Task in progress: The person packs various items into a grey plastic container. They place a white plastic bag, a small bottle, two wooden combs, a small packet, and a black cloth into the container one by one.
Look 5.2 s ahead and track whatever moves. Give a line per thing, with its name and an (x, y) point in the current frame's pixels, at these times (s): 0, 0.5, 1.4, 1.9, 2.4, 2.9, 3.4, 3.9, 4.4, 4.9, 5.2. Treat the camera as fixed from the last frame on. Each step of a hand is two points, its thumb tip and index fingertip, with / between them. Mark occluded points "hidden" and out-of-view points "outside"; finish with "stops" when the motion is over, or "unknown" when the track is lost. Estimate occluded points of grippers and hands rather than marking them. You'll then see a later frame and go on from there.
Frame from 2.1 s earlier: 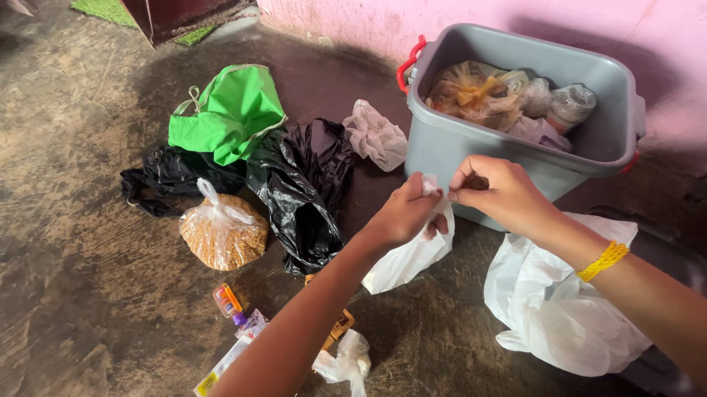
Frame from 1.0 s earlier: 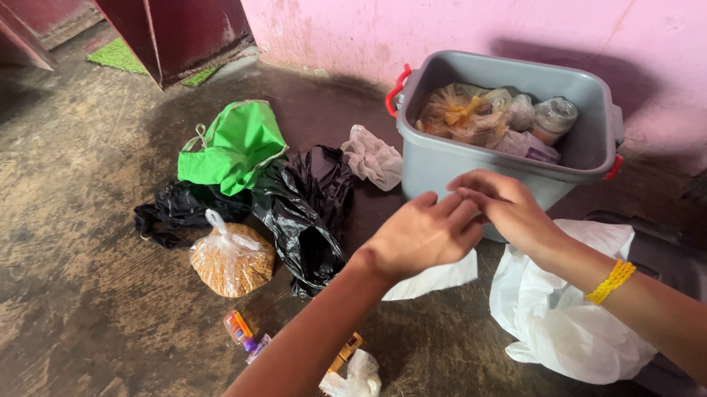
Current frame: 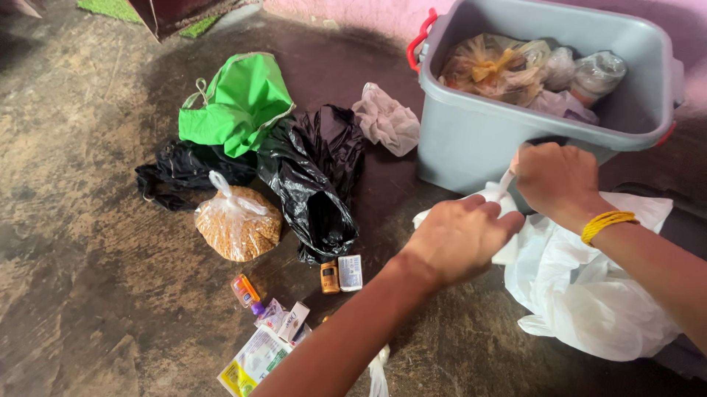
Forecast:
small white plastic bag of powder: (495, 221) (470, 233) (414, 245) (433, 245) (437, 220) (426, 242) (443, 252) (423, 243) (430, 222) (429, 216) (451, 216)
left hand: (493, 237)/(509, 225) (444, 204)/(423, 203) (397, 260)/(375, 218) (404, 198)/(407, 216) (381, 203)/(393, 221) (373, 184)/(383, 196) (437, 224)/(428, 173) (437, 169)/(427, 199) (414, 168)/(442, 190) (435, 196)/(444, 183) (432, 200)/(439, 187)
right hand: (525, 166)/(523, 168) (523, 183)/(519, 173) (465, 210)/(464, 214) (450, 198)/(453, 210) (445, 173)/(451, 176) (457, 167)/(460, 184) (447, 190)/(448, 198) (451, 153)/(445, 146) (429, 180)/(435, 180) (466, 207)/(464, 211) (480, 206)/(475, 209)

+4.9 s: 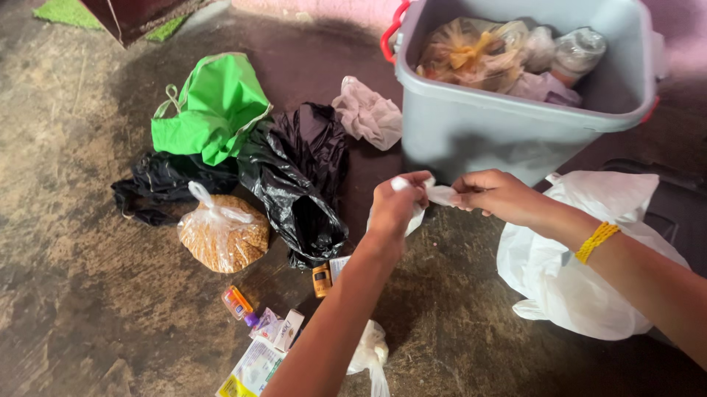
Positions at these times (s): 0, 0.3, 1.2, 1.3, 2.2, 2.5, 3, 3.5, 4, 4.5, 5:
small white plastic bag of powder: (418, 212) (439, 211) (407, 245) (409, 244) (424, 243) (422, 257) (425, 266) (450, 249) (439, 237) (435, 260) (440, 228)
left hand: (422, 191)/(431, 176) (419, 196)/(425, 183) (407, 207)/(414, 199) (404, 208)/(409, 201) (419, 202)/(434, 209) (442, 218)/(427, 205) (443, 203)/(433, 202) (438, 185)/(438, 195) (453, 204)/(455, 200) (461, 223)/(480, 216) (425, 210)/(434, 203)
right hand: (454, 199)/(453, 204) (468, 197)/(464, 200) (444, 203)/(446, 204) (446, 193)/(448, 192) (460, 197)/(457, 195) (435, 195)/(432, 193) (442, 193)/(429, 193) (460, 198)/(462, 183) (462, 209)/(464, 202) (462, 191)/(443, 197) (450, 198)/(458, 198)

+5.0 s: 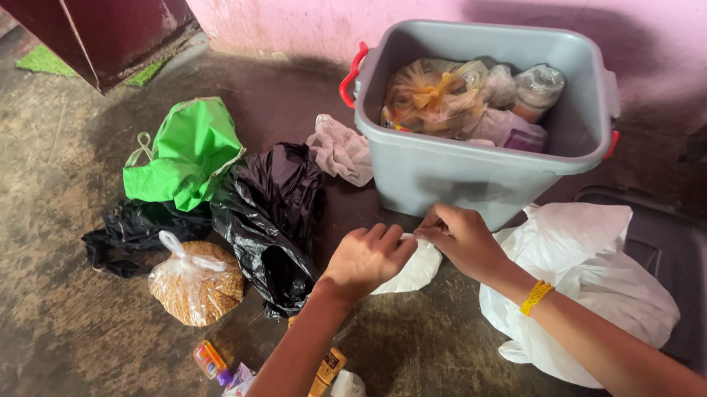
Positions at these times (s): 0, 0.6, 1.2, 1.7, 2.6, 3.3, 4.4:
small white plastic bag of powder: (411, 268) (414, 262) (419, 263) (461, 198) (626, 59) (527, 151) (482, 136)
grey plastic container with red handles: (481, 124) (481, 124) (481, 124) (481, 124) (480, 131) (485, 145) (483, 123)
left hand: (392, 251)/(401, 245) (389, 258)/(392, 256) (408, 227)/(406, 227) (441, 111)/(424, 104) (443, 209)/(425, 189) (450, 234)/(427, 215) (457, 141)/(449, 132)
right hand: (421, 236)/(430, 235) (433, 229)/(442, 225) (426, 239)/(418, 211) (483, 153)/(479, 134) outside (553, 115)/(557, 104) (502, 153)/(491, 142)

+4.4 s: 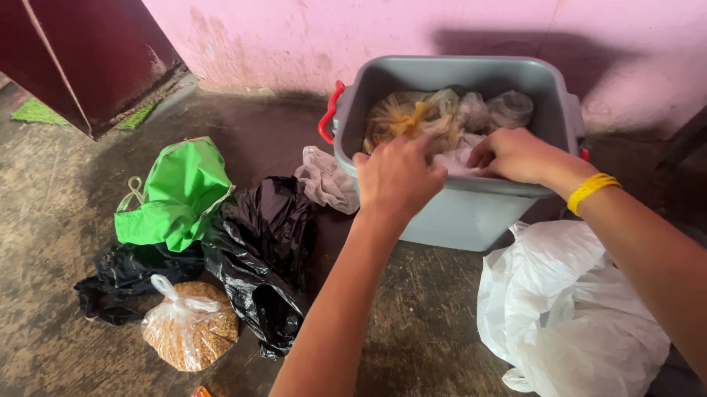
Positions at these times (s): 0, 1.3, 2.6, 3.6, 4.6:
small white plastic bag of powder: (462, 160) (449, 173) (454, 185) stops
small orange bottle with purple cap: (201, 393) (201, 393) (201, 393) outside hidden
black plastic bag: (260, 260) (260, 260) (245, 256) (252, 274) (252, 274)
left hand: (433, 171)/(426, 162) (421, 161)/(421, 144) (268, 299)/(273, 260) (245, 379)/(252, 360) (304, 262)/(306, 250)
right hand: (483, 175)/(472, 164) (469, 189)/(467, 166) (303, 329)/(298, 301) (330, 394)/(300, 396) (249, 333)/(226, 294)

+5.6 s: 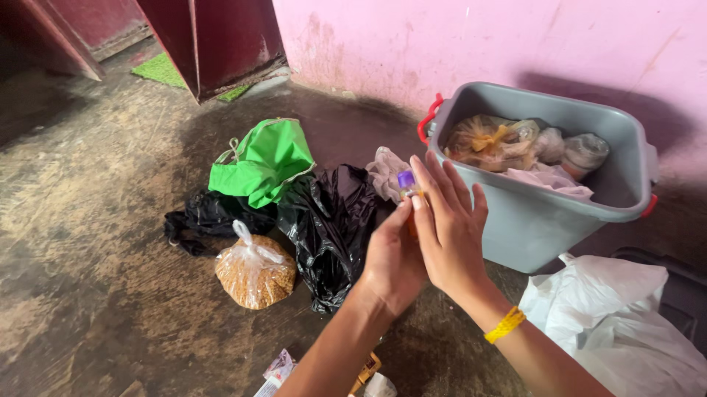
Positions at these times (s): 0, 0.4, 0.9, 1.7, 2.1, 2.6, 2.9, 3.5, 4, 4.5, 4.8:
small orange bottle with purple cap: (409, 196) (390, 200) (441, 208) (521, 210) (544, 194) (553, 187) (537, 182) (571, 159) (581, 157) (569, 160) (550, 143)
grey plastic container with red handles: (537, 176) (537, 176) (537, 176) (537, 176) (537, 176) (537, 176) (537, 176) (516, 171) (507, 189) (508, 186) (503, 192)
left hand: (406, 202)/(434, 191) (379, 186)/(407, 173) (434, 198)/(462, 195) (518, 220)/(516, 228) (515, 170)/(546, 208) (552, 211)/(560, 142) (547, 201)/(545, 156) (488, 184)/(491, 185) (473, 213)/(481, 209) (498, 173)/(491, 175) (460, 168)/(446, 156)
right hand: (420, 201)/(417, 159) (412, 272)/(397, 241) (475, 158)/(469, 134) (517, 191)/(518, 191) (559, 180)/(540, 177) (563, 162)/(550, 173) (538, 175)/(533, 167) (593, 147)/(588, 147) (605, 139)/(599, 141) (597, 137)/(592, 144) (572, 134)/(579, 137)

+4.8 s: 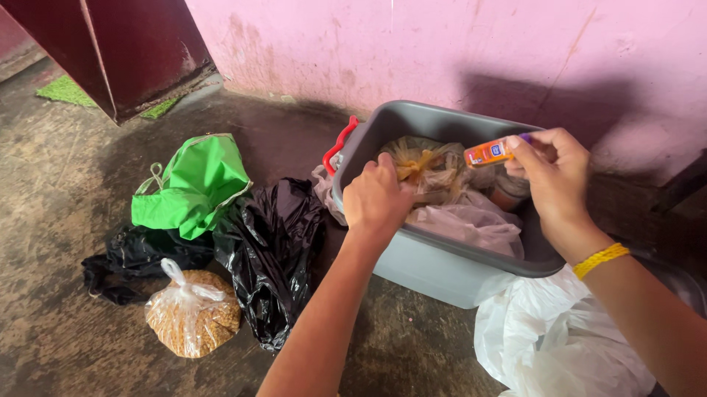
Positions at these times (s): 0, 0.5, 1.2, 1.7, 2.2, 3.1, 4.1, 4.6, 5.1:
small orange bottle with purple cap: (493, 151) (454, 157) (436, 144) stops
grey plastic container with red handles: (453, 203) (457, 201) (460, 196) (451, 195) (469, 193) (469, 193) (459, 191) (454, 194) (454, 194)
wooden comb with label: (296, 357) (296, 357) (296, 357) (296, 357) (296, 357) (296, 357) (296, 357) (296, 357) (294, 335)
wide-toothed wooden comb: outside outside outside outside outside (321, 391) (335, 356) (342, 339) (348, 337)
small white rectangular packet: (318, 355) (318, 355) (318, 355) (318, 355) (318, 355) (318, 355) (318, 289) (323, 301) (323, 301)
small knotted translucent bag: hidden hidden hidden hidden outside outside (361, 344) (364, 347) (367, 342)
strip of shampoo sachets: outside outside outside outside outside outside (256, 354) hidden hidden
left hand: (403, 185)/(388, 173) (400, 192)/(408, 186) (407, 179)/(411, 177) (402, 203)/(402, 196) (299, 345)/(305, 322) outside/(280, 364) (354, 309)/(364, 281) (276, 338)/(280, 322) (280, 344)/(292, 327)
right hand: (513, 140)/(522, 142) (467, 124)/(470, 118) (444, 138)/(448, 121) (436, 147)/(442, 118) (325, 284)/(309, 274) outside/(325, 394) (406, 231)/(409, 202) (409, 237)/(393, 210) (377, 342)/(370, 318)

